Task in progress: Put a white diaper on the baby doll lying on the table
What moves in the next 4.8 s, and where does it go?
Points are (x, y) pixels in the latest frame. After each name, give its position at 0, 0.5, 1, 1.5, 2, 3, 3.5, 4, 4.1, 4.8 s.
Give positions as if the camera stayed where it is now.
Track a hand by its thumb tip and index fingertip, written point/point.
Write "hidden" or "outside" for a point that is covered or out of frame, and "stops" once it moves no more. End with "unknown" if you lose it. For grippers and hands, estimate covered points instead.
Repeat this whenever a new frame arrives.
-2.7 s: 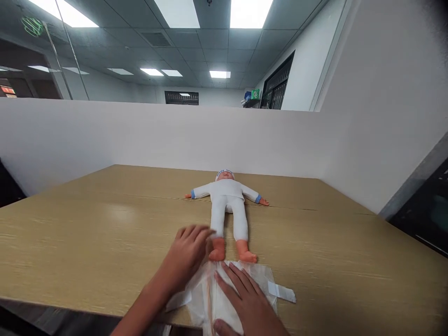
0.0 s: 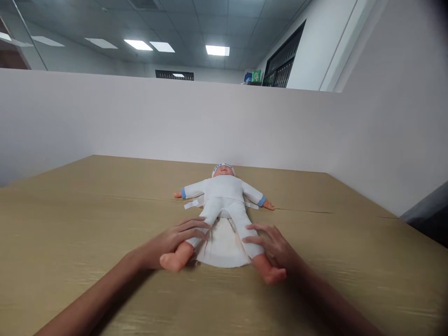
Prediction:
baby doll in white clothes: (224, 202) (223, 201) (224, 227) stops
white diaper: (224, 239) (224, 239) (224, 239) (225, 235) (222, 204) (225, 232) (226, 239) stops
left hand: (194, 264)/(209, 241) (187, 254)/(210, 244) (207, 265)/(214, 244) (208, 249)/(212, 246) (217, 183)/(217, 184) (220, 197)/(222, 197) (252, 229)/(245, 213) (253, 232)/(249, 207) (251, 232)/(251, 202) (242, 225)/(238, 192)
right hand: (262, 243)/(247, 240) (262, 250)/(248, 243) (252, 267)/(249, 249) (255, 248)/(241, 242) (239, 190)/(237, 192) (259, 228)/(264, 232) (259, 231)/(268, 235) (256, 213)/(259, 224) (245, 209)/(248, 219) (243, 238)/(237, 213)

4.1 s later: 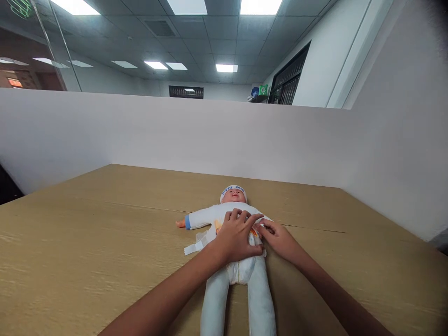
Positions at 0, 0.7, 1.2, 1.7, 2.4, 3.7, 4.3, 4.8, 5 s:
white diaper: (238, 259) (238, 257) (236, 253) (234, 255) (234, 256) (237, 249) stops
left hand: (264, 250)/(263, 218) (256, 242)/(250, 208) (201, 245)/(195, 242) (214, 223)/(207, 234) (222, 236)/(220, 237) (232, 273)/(224, 274) (231, 266)/(225, 261) (231, 260)/(229, 264) (228, 263)/(224, 260)
right hand: (257, 225)/(260, 235) (255, 256)/(249, 229) (244, 238)/(240, 231) (221, 233)/(231, 234) (235, 234)/(234, 236) (241, 283)/(242, 278) (247, 272)/(250, 275) (247, 266)/(254, 279) (250, 269)/(250, 272)

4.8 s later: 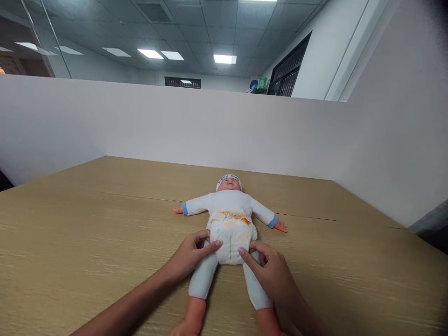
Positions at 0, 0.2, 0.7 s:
left hand: (223, 242)/(222, 247) (221, 245)/(217, 243) (202, 214)/(201, 205)
right hand: (239, 248)/(246, 260) (242, 251)/(242, 254) (258, 218)/(262, 206)

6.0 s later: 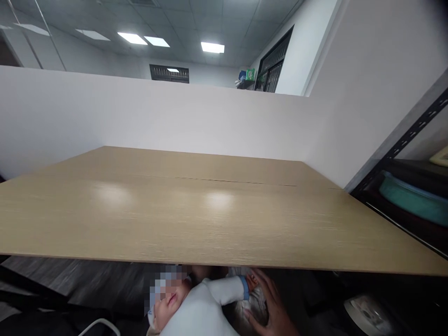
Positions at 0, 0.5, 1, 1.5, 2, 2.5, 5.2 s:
baby doll in white clothes: (199, 315) (179, 328) (240, 301) (234, 274) (226, 222) (222, 192) (220, 177)
white diaper: (251, 306) (248, 284) hidden hidden hidden hidden hidden
left hand: outside/(240, 333) outside/(228, 325) (180, 305)/(185, 265) (190, 258)/(194, 236) (195, 208)/(187, 203) (199, 182)/(190, 180) unknown
right hand: (247, 309)/(249, 272) (207, 325)/(196, 304) (272, 269)/(264, 251) (271, 248)/(269, 240) (252, 211)/(252, 206) (244, 184)/(245, 182) unknown

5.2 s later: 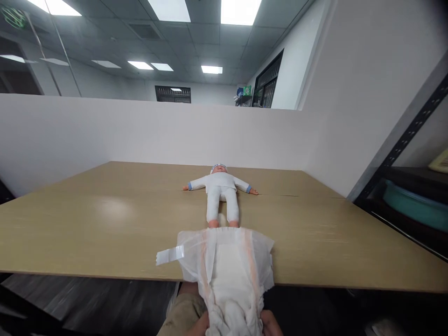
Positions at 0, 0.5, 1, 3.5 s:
white diaper: hidden hidden (223, 270) (218, 205)

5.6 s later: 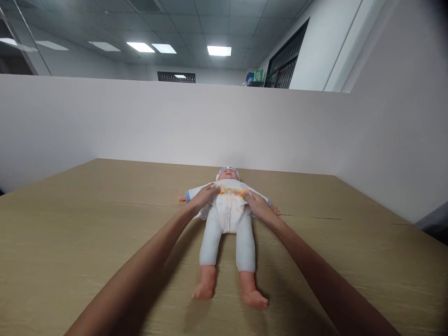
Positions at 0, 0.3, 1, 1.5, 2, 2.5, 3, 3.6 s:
white diaper: (229, 210) (229, 224) (229, 229) (232, 237) (229, 237) (232, 236) (223, 237) (226, 240)
left hand: (221, 190)/(221, 192) (220, 202)/(222, 206) (203, 207)/(203, 203) (255, 228)/(250, 211) (249, 230)/(246, 212) (232, 219)/(234, 205) (193, 234)/(188, 234) (217, 206)/(215, 217)
right hand: (241, 192)/(240, 200) (241, 203)/(239, 209) (266, 231)/(271, 232) (268, 227)/(278, 239) (241, 211)/(246, 218) (252, 236)/(244, 217) (219, 218)/(222, 219) (217, 213)/(224, 221)

